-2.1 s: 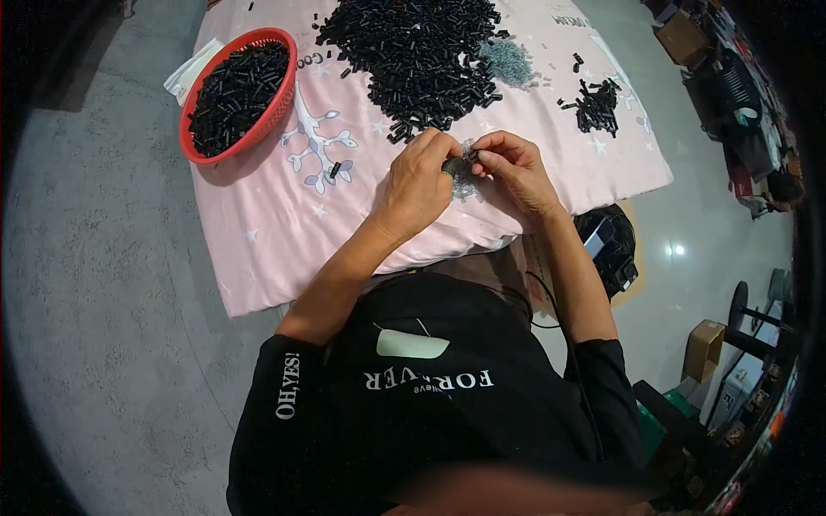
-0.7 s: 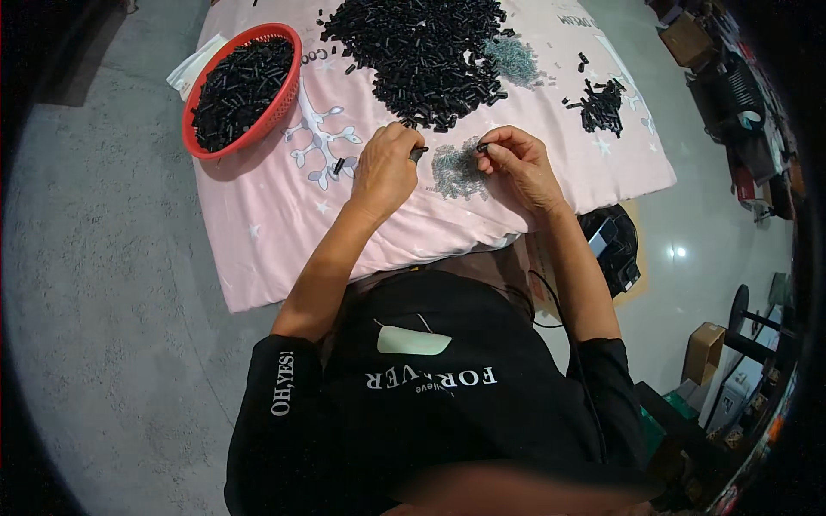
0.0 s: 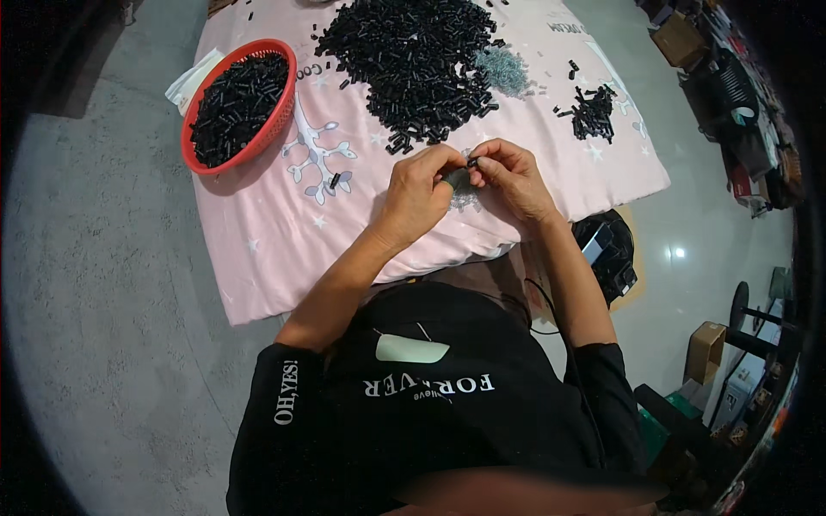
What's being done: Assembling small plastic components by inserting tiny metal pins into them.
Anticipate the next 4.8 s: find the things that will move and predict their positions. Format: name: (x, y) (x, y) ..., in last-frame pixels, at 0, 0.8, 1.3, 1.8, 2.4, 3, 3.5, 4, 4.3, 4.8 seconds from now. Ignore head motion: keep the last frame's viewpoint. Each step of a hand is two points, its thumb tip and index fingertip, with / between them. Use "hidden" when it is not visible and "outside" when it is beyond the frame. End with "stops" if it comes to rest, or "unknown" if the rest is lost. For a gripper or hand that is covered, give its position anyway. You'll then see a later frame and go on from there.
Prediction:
small black plastic part: (474, 161) (474, 166) (475, 170) (483, 163) (482, 167) (483, 169) (466, 168) (344, 170) stops
left hand: (445, 177)/(458, 163) (447, 182)/(462, 172) (456, 183)/(475, 157) (463, 173)/(487, 151) (459, 180)/(485, 158) (464, 179)/(485, 160) (443, 175)/(460, 158) (346, 178)/(349, 157) (390, 162)/(401, 151) (390, 162)/(400, 145)
right hand: (479, 160)/(471, 156) (481, 163)/(472, 159) (479, 163)/(475, 152) (486, 161)/(479, 143) (492, 164)/(482, 165) (490, 165)/(486, 168) (484, 169)/(482, 174) (487, 166)/(480, 165) (490, 162)/(482, 160) (488, 162)/(480, 158)

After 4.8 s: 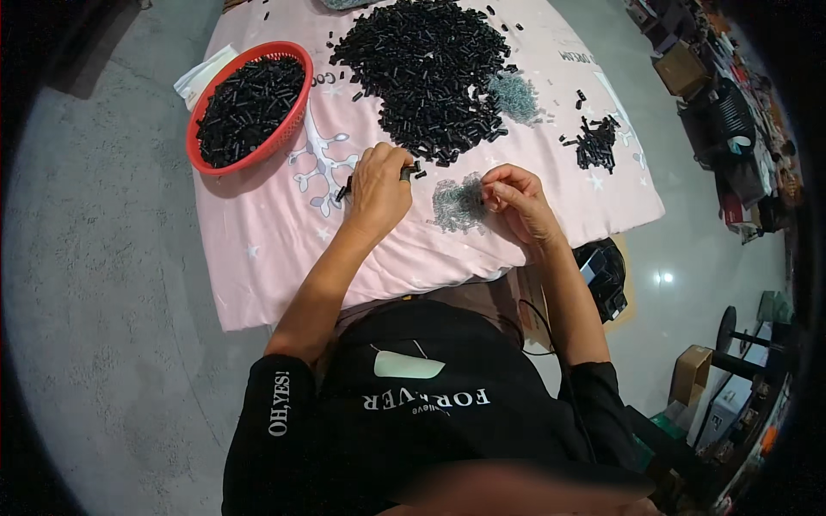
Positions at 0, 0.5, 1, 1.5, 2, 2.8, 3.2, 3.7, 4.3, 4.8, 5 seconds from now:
left hand: (397, 178)/(409, 161) (405, 168)/(417, 156) (426, 169)/(440, 157) (429, 173)/(437, 161) (427, 175)/(436, 164) (421, 176)/(431, 166) (409, 182)/(420, 167) (407, 189)/(414, 176) stops

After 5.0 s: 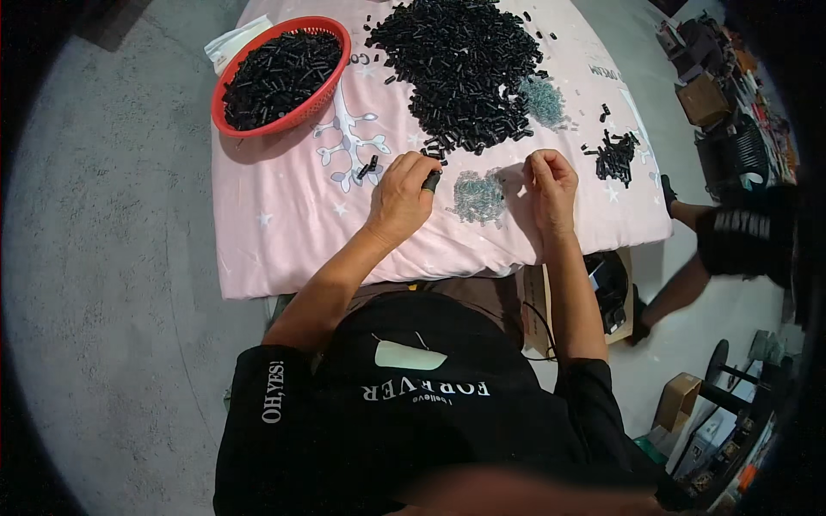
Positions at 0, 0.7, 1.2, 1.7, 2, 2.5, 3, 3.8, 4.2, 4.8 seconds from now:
small black plastic part: hidden hidden hidden hidden hidden (468, 170) (472, 171) (496, 147) (496, 148) (489, 151)
left hand: (428, 180)/(434, 169) (426, 186)/(434, 174) (428, 186)/(435, 174) (432, 185)/(437, 172) (429, 183)/(433, 173) (450, 184)/(461, 167) (446, 181)/(463, 166) (429, 172)/(441, 159) (425, 175)/(436, 165) (427, 208)/(439, 204)
right hand: (529, 157)/(526, 161) (491, 181)/(491, 168) (461, 235)/(463, 178) (463, 236)/(465, 180) (473, 201)/(475, 169) (476, 170)/(469, 163) (475, 166)/(470, 159) (503, 145)/(494, 139) (503, 143)/(493, 142) (495, 152)/(488, 145)

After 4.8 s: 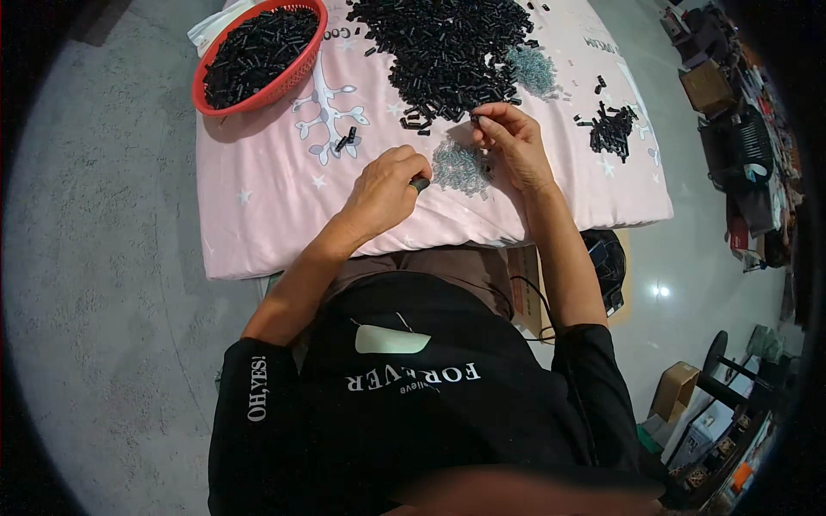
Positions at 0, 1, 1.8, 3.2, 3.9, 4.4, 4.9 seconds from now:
small black plastic part: (475, 119) (469, 127) (473, 121) (470, 126) (470, 130) (474, 131) (475, 136)
left hand: (409, 178)/(422, 174) (450, 132)/(457, 123) (416, 138)/(424, 134) (436, 139)/(450, 123) (441, 140)/(454, 130) (449, 145)/(463, 132) (449, 149)/(476, 124)

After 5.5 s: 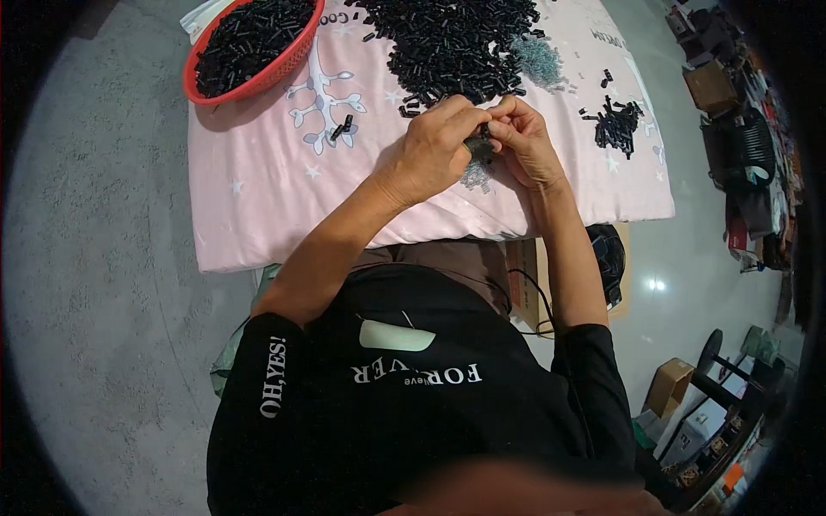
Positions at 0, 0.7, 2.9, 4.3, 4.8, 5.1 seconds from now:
small black plastic part: (484, 130) (391, 111) (345, 117) stops
left hand: (456, 141)/(486, 117) (390, 123)/(399, 104) (413, 140)/(433, 133) (410, 132)/(427, 127) (437, 126)/(453, 112) (443, 126)/(463, 110)
right hand: (488, 123)/(492, 116) (503, 107)/(495, 93) (493, 107)/(488, 101) (488, 112)/(482, 104) stops

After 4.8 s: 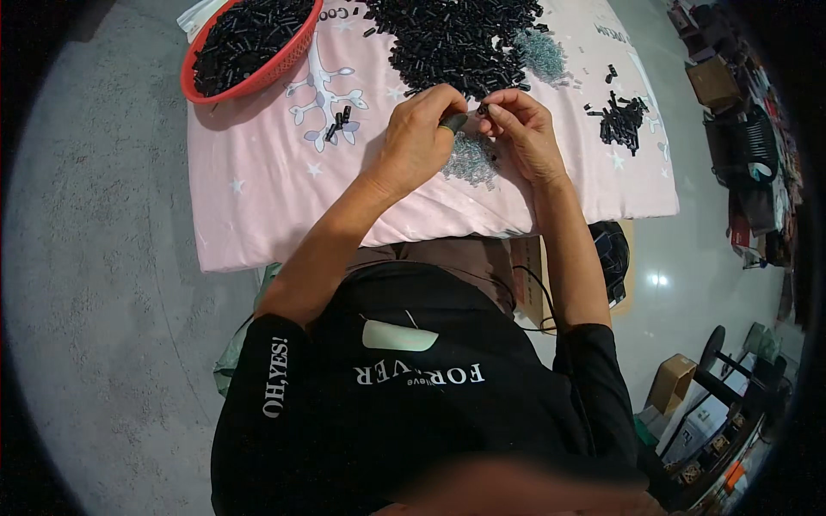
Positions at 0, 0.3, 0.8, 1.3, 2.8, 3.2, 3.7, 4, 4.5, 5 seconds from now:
left hand: (441, 121)/(457, 107) (447, 122)/(467, 106) (423, 104)/(439, 90) (420, 115)/(428, 108) (448, 126)/(463, 109) (444, 130)/(467, 116) (447, 131)/(470, 120) (447, 129)/(469, 116) (447, 127)/(468, 112) (449, 132)/(481, 105)

